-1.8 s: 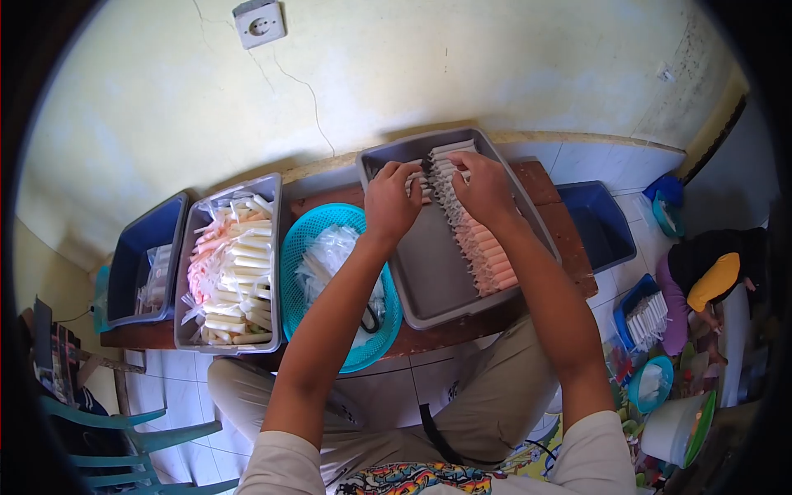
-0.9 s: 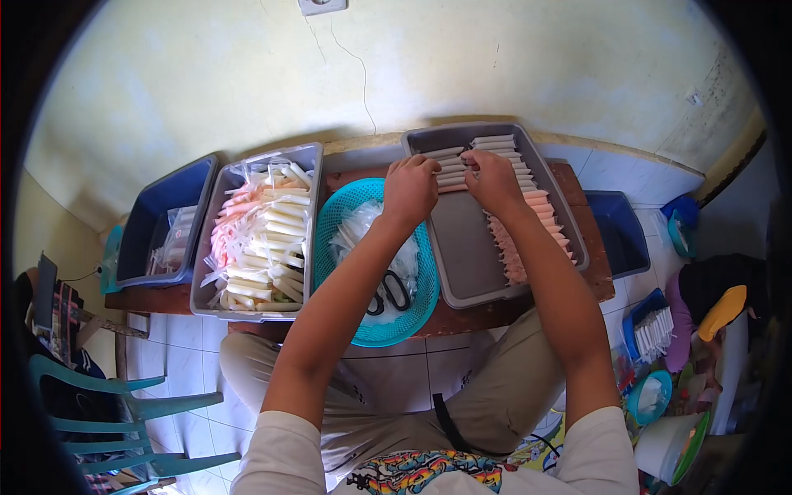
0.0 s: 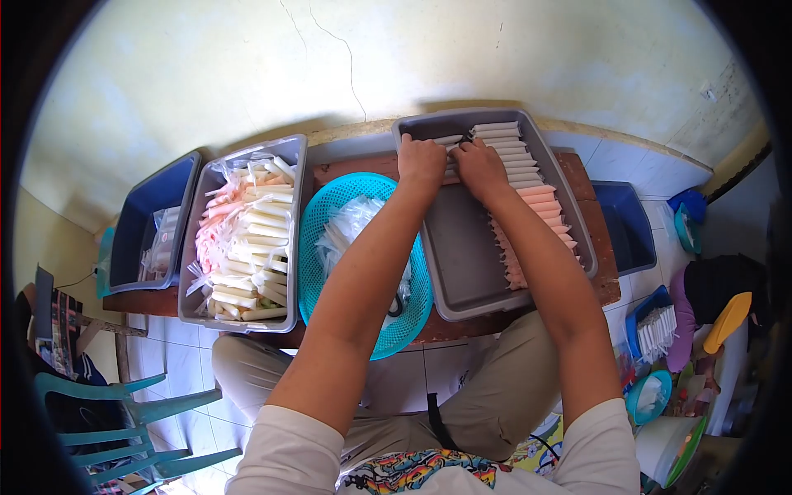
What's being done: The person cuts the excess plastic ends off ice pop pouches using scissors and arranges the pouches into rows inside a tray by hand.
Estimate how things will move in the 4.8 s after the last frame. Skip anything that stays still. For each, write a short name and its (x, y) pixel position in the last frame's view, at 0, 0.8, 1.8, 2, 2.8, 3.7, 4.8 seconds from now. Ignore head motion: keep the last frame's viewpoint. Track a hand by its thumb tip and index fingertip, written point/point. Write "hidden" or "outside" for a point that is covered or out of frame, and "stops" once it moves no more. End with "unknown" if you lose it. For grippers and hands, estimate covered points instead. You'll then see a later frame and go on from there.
black-handled scissors: (397, 301) (397, 301) (397, 301) (397, 301) (397, 301) (397, 301) (353, 288)
pale grey ice pop pouch: (450, 147) (457, 152) (374, 212) (361, 221) (336, 243) (326, 252) (315, 239)
left hand: (431, 162)/(433, 165) (442, 152)/(446, 145) (369, 195)/(362, 173) (363, 215)/(360, 198) (343, 250)/(342, 229) (333, 262)/(335, 232) (313, 249)/(317, 222)
right hand: (460, 158)/(457, 158) (477, 161)/(474, 155) (373, 216)/(375, 190) (364, 226)/(366, 197) (349, 233)/(352, 222) (364, 203)/(363, 200) (365, 299)/(369, 259)

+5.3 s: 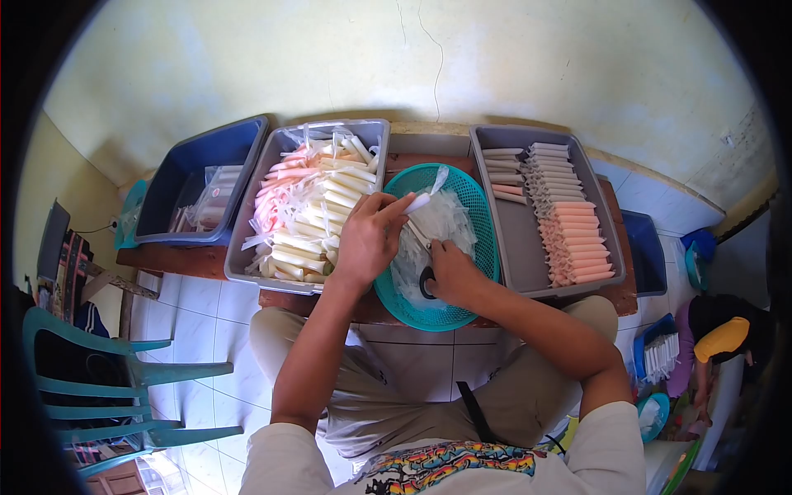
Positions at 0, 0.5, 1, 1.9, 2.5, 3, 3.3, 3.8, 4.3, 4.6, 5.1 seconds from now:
black-handled scissors: (428, 256) (457, 236) (468, 244) (455, 254) (453, 256) (433, 252) (425, 249) (424, 250) (447, 280) stops
pale grey ice pop pouch: (410, 208) (380, 191) (403, 207) (400, 217) (397, 214) (395, 208) (394, 210) (396, 210) (408, 214) (443, 224) (516, 199)
left hand: (401, 218)/(414, 194) (375, 206)/(380, 181) (391, 222)/(402, 198) (387, 229)/(401, 206) (384, 227)/(394, 206) (393, 220)/(392, 197) (395, 223)/(391, 200) (397, 225)/(390, 193) (415, 227)/(402, 199) (446, 229)/(432, 209) (505, 198)/(499, 183)
right hand: (430, 284)/(438, 245) (452, 275)/(454, 219) (462, 286)/(466, 222) (445, 291)/(451, 230) (442, 281)/(446, 240) (425, 276)/(438, 232) (434, 275)/(435, 235) (431, 274)/(433, 236) (434, 253)/(436, 226) (456, 246)/(463, 228) (532, 216)/(535, 204)

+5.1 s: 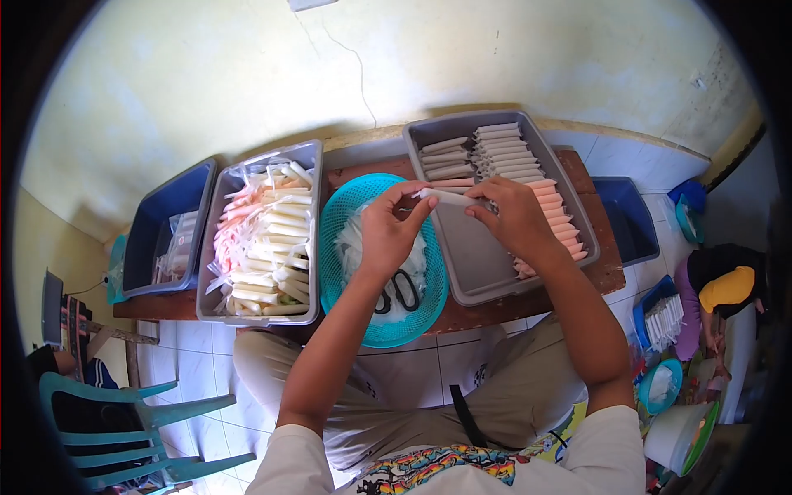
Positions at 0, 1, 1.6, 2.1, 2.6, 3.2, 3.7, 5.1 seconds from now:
pale grey ice pop pouch: (448, 198) (499, 135) (499, 136) (498, 136) (501, 136) (503, 139) (503, 139) hidden
pale grey ice pop pouch: (452, 182) (452, 182) (452, 182) (452, 182) (452, 182) (452, 182) (464, 184) (474, 160)
left hand: (433, 200)/(427, 184) (482, 144)/(480, 136) (483, 148)/(485, 139) (485, 153)/(488, 142) (481, 152)/(486, 140) (456, 181)/(456, 182) (455, 185)/(451, 183) (481, 152)/(477, 145)
right hand: (470, 212)/(472, 198) (519, 138)/(512, 135) (518, 137)/(514, 136) (517, 138)/(514, 139) (519, 142)/(513, 136) (479, 177)/(473, 167) (473, 184)/(472, 189) (477, 165)/(480, 158)

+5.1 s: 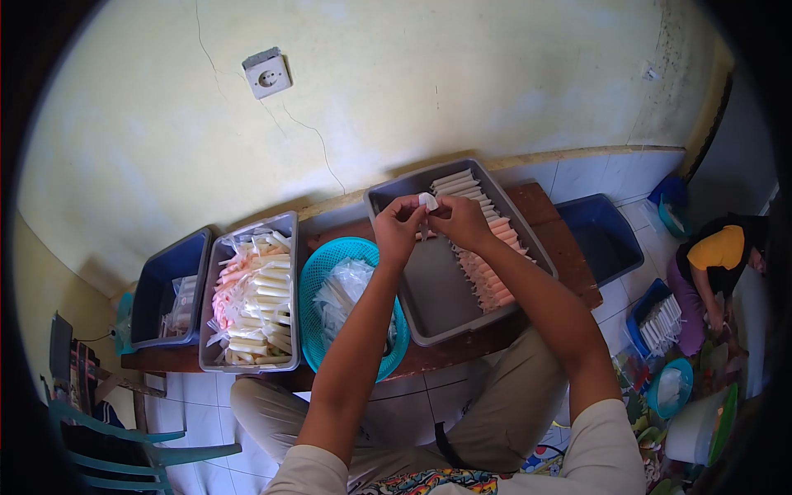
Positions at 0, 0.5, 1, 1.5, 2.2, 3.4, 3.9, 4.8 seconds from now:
black-handled scissors: (391, 332) (391, 332) (391, 332) (391, 332) (391, 332) (356, 317) (342, 312) (338, 313)
pale grey ice pop pouch: (426, 214) (369, 237) (332, 289) (318, 291) (302, 286) (299, 289) (281, 284) (298, 294)
left hand: (426, 206)/(423, 200) (370, 241)/(367, 224) (337, 297)/(337, 279) (319, 302)/(319, 281) (303, 293)/(300, 280) (302, 295)/(298, 282) (285, 292)/(280, 279) (303, 301)/(297, 284)
right hand: (425, 219)/(429, 212) (379, 233)/(377, 215) (345, 261)/(340, 263) (338, 251)/(334, 252) (338, 261)/(335, 263) (363, 342)/(364, 301) (336, 356)/(342, 295) (324, 350)/(337, 290)

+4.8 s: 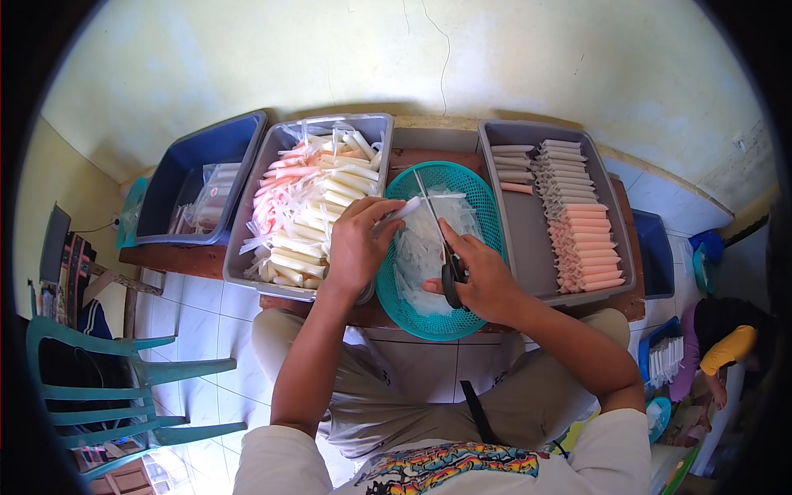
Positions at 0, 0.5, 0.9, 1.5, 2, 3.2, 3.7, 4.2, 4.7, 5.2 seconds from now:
black-handled scissors: (447, 251) (447, 252) (447, 262) (447, 254) (432, 248) (461, 283) stops
pale grey ice pop pouch: (397, 214) (400, 217) (401, 220) (400, 216) (404, 212) (481, 208) (558, 188) (570, 165) stops
left hand: (398, 224)/(400, 201) (399, 227)/(402, 205) (398, 232)/(403, 212) (397, 228)/(401, 207) (403, 220)/(405, 185) (468, 206)/(454, 189) (559, 185)/(548, 176) (561, 165)/(556, 155) (554, 165)/(554, 158) (550, 167)/(552, 157)
right hand: (421, 293)/(444, 222) (421, 289)/(447, 226) (424, 287)/(441, 236) (422, 283)/(447, 231) (440, 273)/(437, 231) (504, 233)/(515, 208) (569, 201)/(573, 191) (582, 171)/(580, 172) (583, 163)/(578, 164) (585, 164)/(579, 165)

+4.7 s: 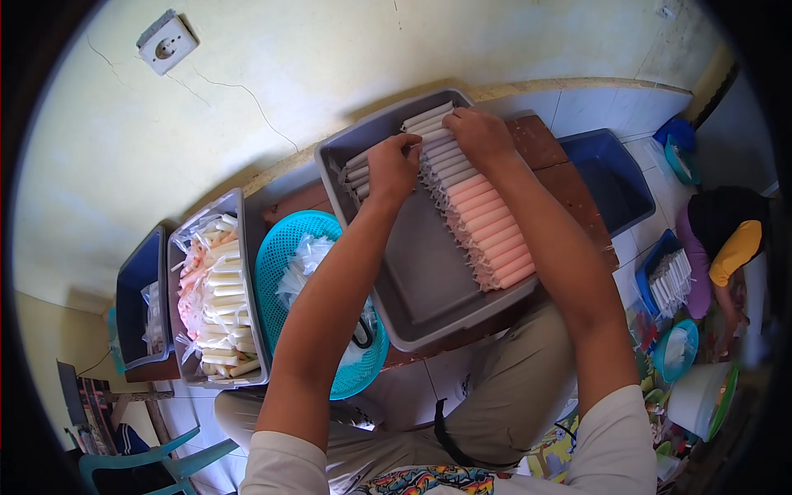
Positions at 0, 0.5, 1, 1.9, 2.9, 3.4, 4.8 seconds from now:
pale grey ice pop pouch: hidden hidden hidden (394, 170) (390, 165) (379, 147) (281, 298)
left hand: (419, 148)/(417, 139) (417, 152)/(415, 138) (414, 155)/(414, 140) (376, 182)/(377, 177) (389, 171)/(381, 162) (384, 145)/(372, 136) (287, 310)/(273, 285)
right hand: (455, 126)/(453, 128) (458, 125)/(453, 129) (458, 127)/(453, 132) (408, 163)/(403, 163) (401, 168)/(404, 168) (385, 162)/(395, 157) (280, 278)/(284, 274)

